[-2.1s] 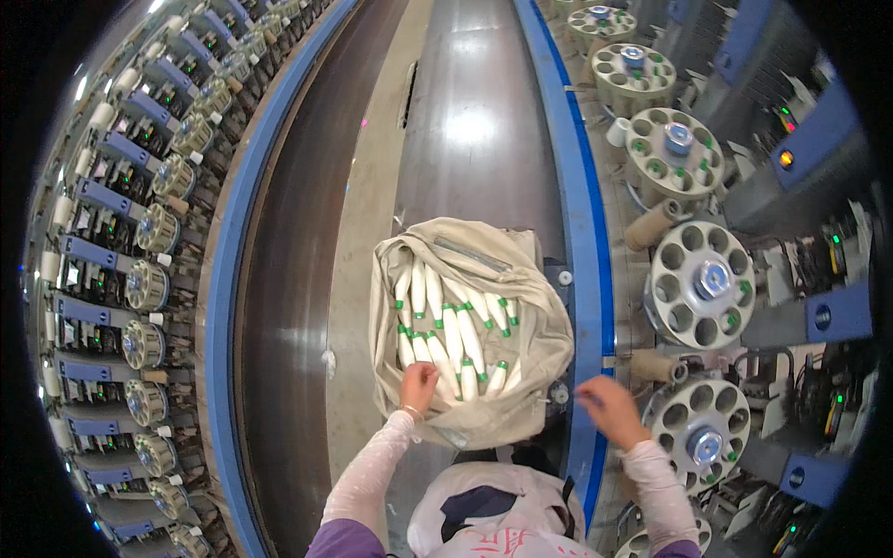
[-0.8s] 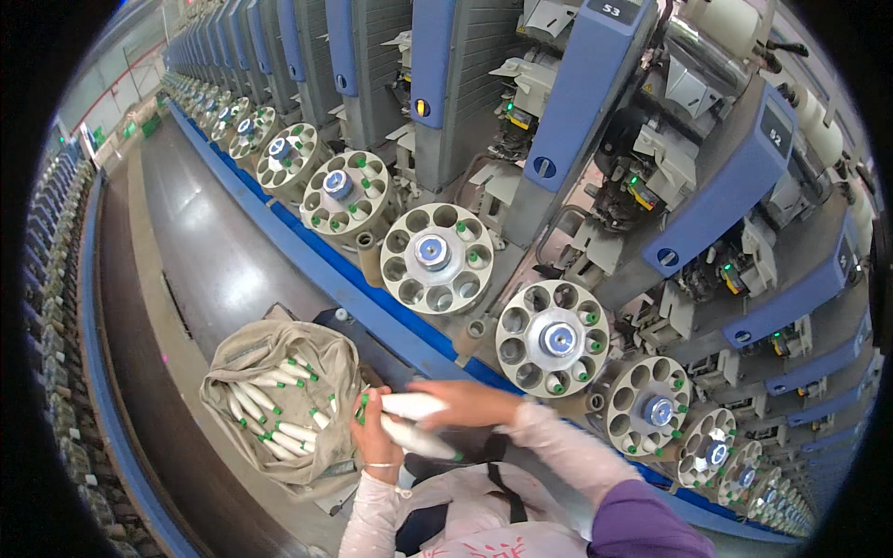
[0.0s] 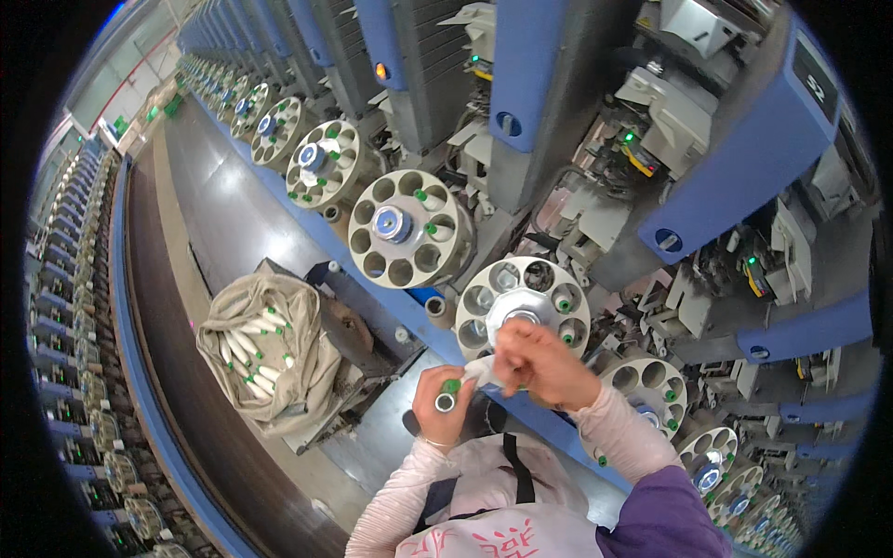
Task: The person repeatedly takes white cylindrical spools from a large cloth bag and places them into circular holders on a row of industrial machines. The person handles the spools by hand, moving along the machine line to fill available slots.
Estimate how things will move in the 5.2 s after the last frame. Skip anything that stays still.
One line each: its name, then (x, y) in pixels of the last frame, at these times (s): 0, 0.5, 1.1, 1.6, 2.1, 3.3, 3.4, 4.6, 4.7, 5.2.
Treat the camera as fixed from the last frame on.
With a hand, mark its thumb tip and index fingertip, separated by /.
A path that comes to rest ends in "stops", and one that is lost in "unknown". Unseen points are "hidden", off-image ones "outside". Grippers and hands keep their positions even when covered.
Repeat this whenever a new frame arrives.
white yarn spool with green tip: (446, 402) (395, 374) (325, 308) (404, 251) (414, 247) stops
white yarn spool with green tip: hidden hidden hidden hidden hidden (310, 308) (314, 308) (403, 270) stops
white yarn spool with green tip: hidden hidden hidden hidden hidden (259, 334) (265, 331) (368, 300) (366, 297) (334, 257)
white yarn spool with green tip: hidden hidden hidden hidden hidden hidden hidden (349, 314) (337, 307) (311, 272)
left hand: (469, 382)/(457, 375) (344, 335)/(358, 343) (269, 303)/(286, 306) (418, 250)/(408, 245) (288, 354)/(283, 350) (252, 301)/(247, 288) (256, 298)/(254, 286) (357, 283)/(346, 281) (329, 269)/(316, 271) (299, 239)/(289, 247)
right hand: (505, 330)/(504, 346) (453, 356)/(446, 299) (392, 305)/(398, 314) (441, 196)/(443, 214) (360, 224)/(354, 215) (304, 257)/(299, 261) (301, 258)/(301, 260) (454, 216)/(453, 212) (393, 230)/(393, 227) (363, 223)/(359, 231)

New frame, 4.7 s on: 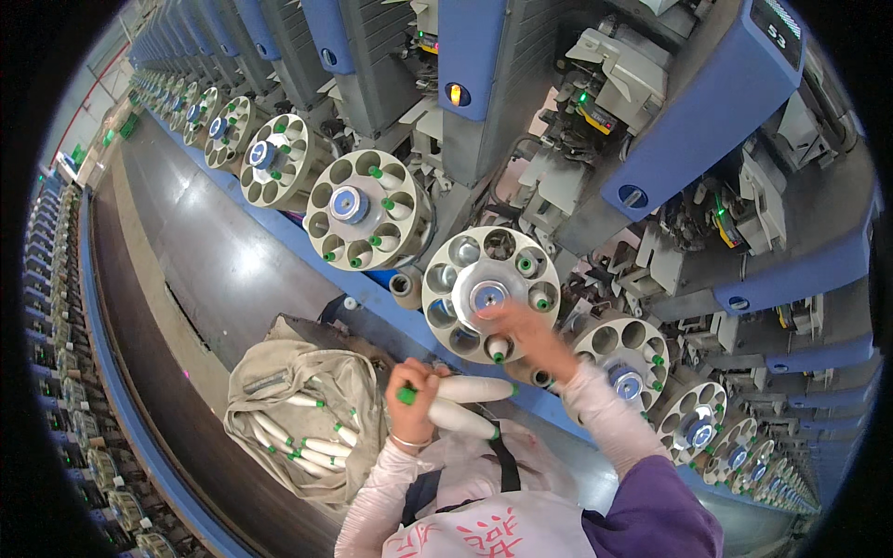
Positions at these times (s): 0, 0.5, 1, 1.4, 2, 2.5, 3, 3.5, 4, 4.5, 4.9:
large beige cloth bag on a cart: (310, 418) (310, 418) (310, 418) (310, 418) (310, 418) (310, 418) (263, 374) (203, 313) stops
white yarn spool with green tip: (470, 389) (416, 353) (462, 342) (462, 342) (462, 342) (462, 342) hidden hidden hidden hidden hidden
white yarn spool with green tip: (458, 417) (408, 386) (410, 408) (335, 365) (393, 324) (435, 314) hidden hidden hidden hidden hidden
white yarn spool with green tip: hidden hidden hidden hidden hidden hidden hidden (252, 358) (232, 330) (237, 242) (233, 232)
left hand: (433, 379)/(418, 385) (376, 349)/(367, 363) (395, 371)/(386, 363) (263, 344)/(279, 347) (364, 299)/(360, 303) (372, 351)/(368, 349) (241, 418)/(242, 407) (221, 383)/(222, 379) (214, 290)/(222, 285) (187, 246)/(200, 251) (185, 238)/(197, 241)
right hand: (503, 323)/(490, 312) (467, 322)/(464, 332) (487, 288)/(489, 283) (381, 373)/(392, 371) (489, 279)/(482, 294) (478, 269)/(476, 265) (282, 383)/(283, 378) (259, 360)/(263, 355) (208, 275)/(220, 263) (286, 203)/(285, 218) (280, 175)/(288, 176)

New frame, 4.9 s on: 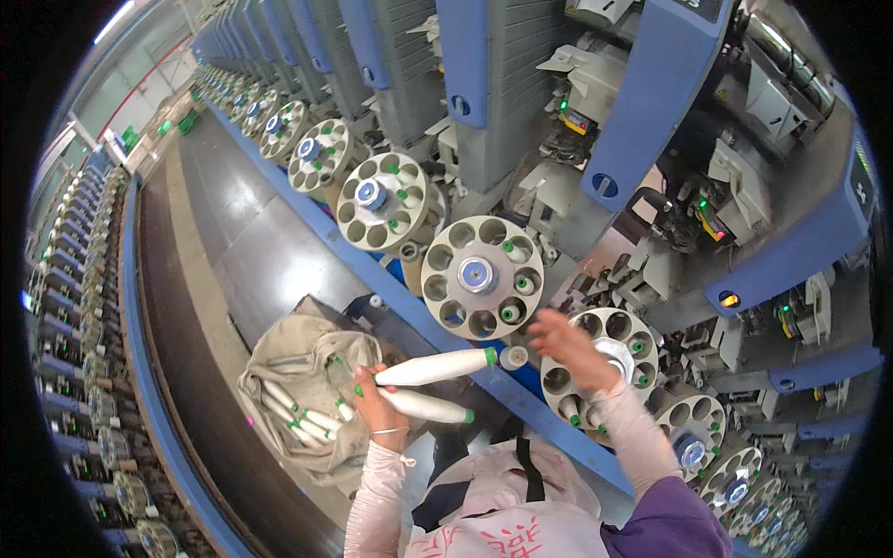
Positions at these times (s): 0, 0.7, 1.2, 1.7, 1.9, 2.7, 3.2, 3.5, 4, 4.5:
white yarn spool with green tip: (433, 368) (455, 327) (481, 314) stops
white yarn spool with green tip: (423, 406) (426, 346) (408, 313) (440, 315) (404, 315) (405, 311) (412, 327) (432, 322) (459, 316) (423, 335)
left hand: (353, 367)/(371, 371) (432, 323)/(430, 323) (327, 289)/(346, 295) (403, 292)/(412, 302) (327, 301)/(343, 307) (351, 310)/(361, 307) (380, 314)/(391, 314) (411, 315)/(412, 313) (459, 336)/(449, 318) (400, 350)/(396, 346)
right hand: (543, 333)/(533, 321) (574, 288)/(575, 285) (535, 282)/(534, 293) (482, 226)/(480, 231) (424, 298)/(423, 285) (435, 295)/(434, 289) (418, 331)/(423, 324) (435, 323)/(438, 326) (487, 292)/(477, 288) (439, 315)/(437, 310)

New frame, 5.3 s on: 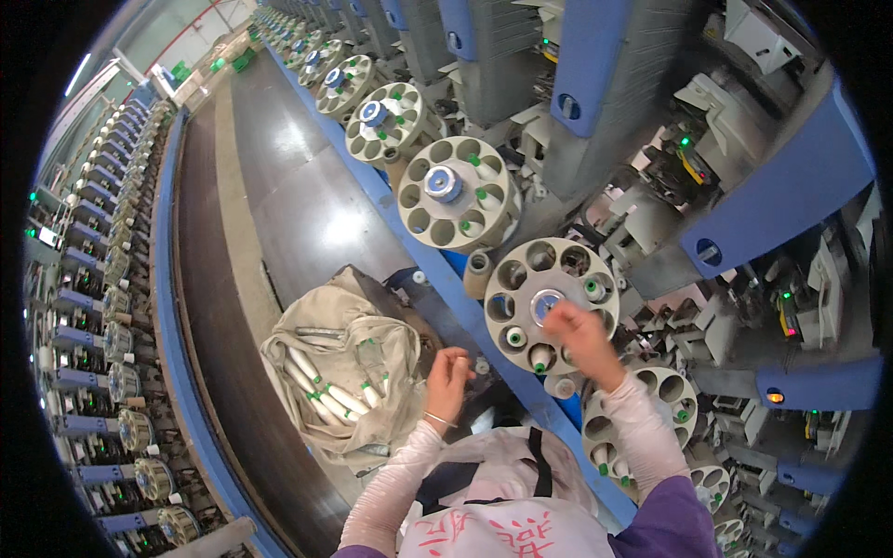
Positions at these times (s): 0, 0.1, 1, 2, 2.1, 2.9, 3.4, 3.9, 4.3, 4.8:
white yarn spool with green tip: hidden hidden hidden (397, 338) (394, 321) (464, 254) (464, 254) (464, 254) (464, 254) hidden
white yarn spool with green tip: hidden hidden hidden (344, 366) (351, 356) (422, 267) (340, 242) (383, 240) (429, 231) hidden
white yarn spool with green tip: hidden hidden hidden hidden hidden hidden (354, 280) (381, 270) (399, 268) (329, 208)
left hand: (463, 361)/(464, 358) (464, 373)/(464, 370) (321, 384)/(324, 375) (336, 315)/(336, 308) (331, 309)/(331, 304) (434, 257)/(419, 250) (304, 227)/(319, 238) (369, 237)/(363, 239) (375, 238)/(365, 236) (303, 201)/(322, 197)
right hand: (540, 332)/(544, 335) (557, 311)/(561, 313) (377, 409)/(374, 409) (418, 357)/(422, 361) (459, 334)/(459, 346) (463, 216)/(461, 203) (487, 202)/(479, 214) (482, 136)/(484, 151) (462, 186)/(460, 167) (322, 211)/(336, 208)

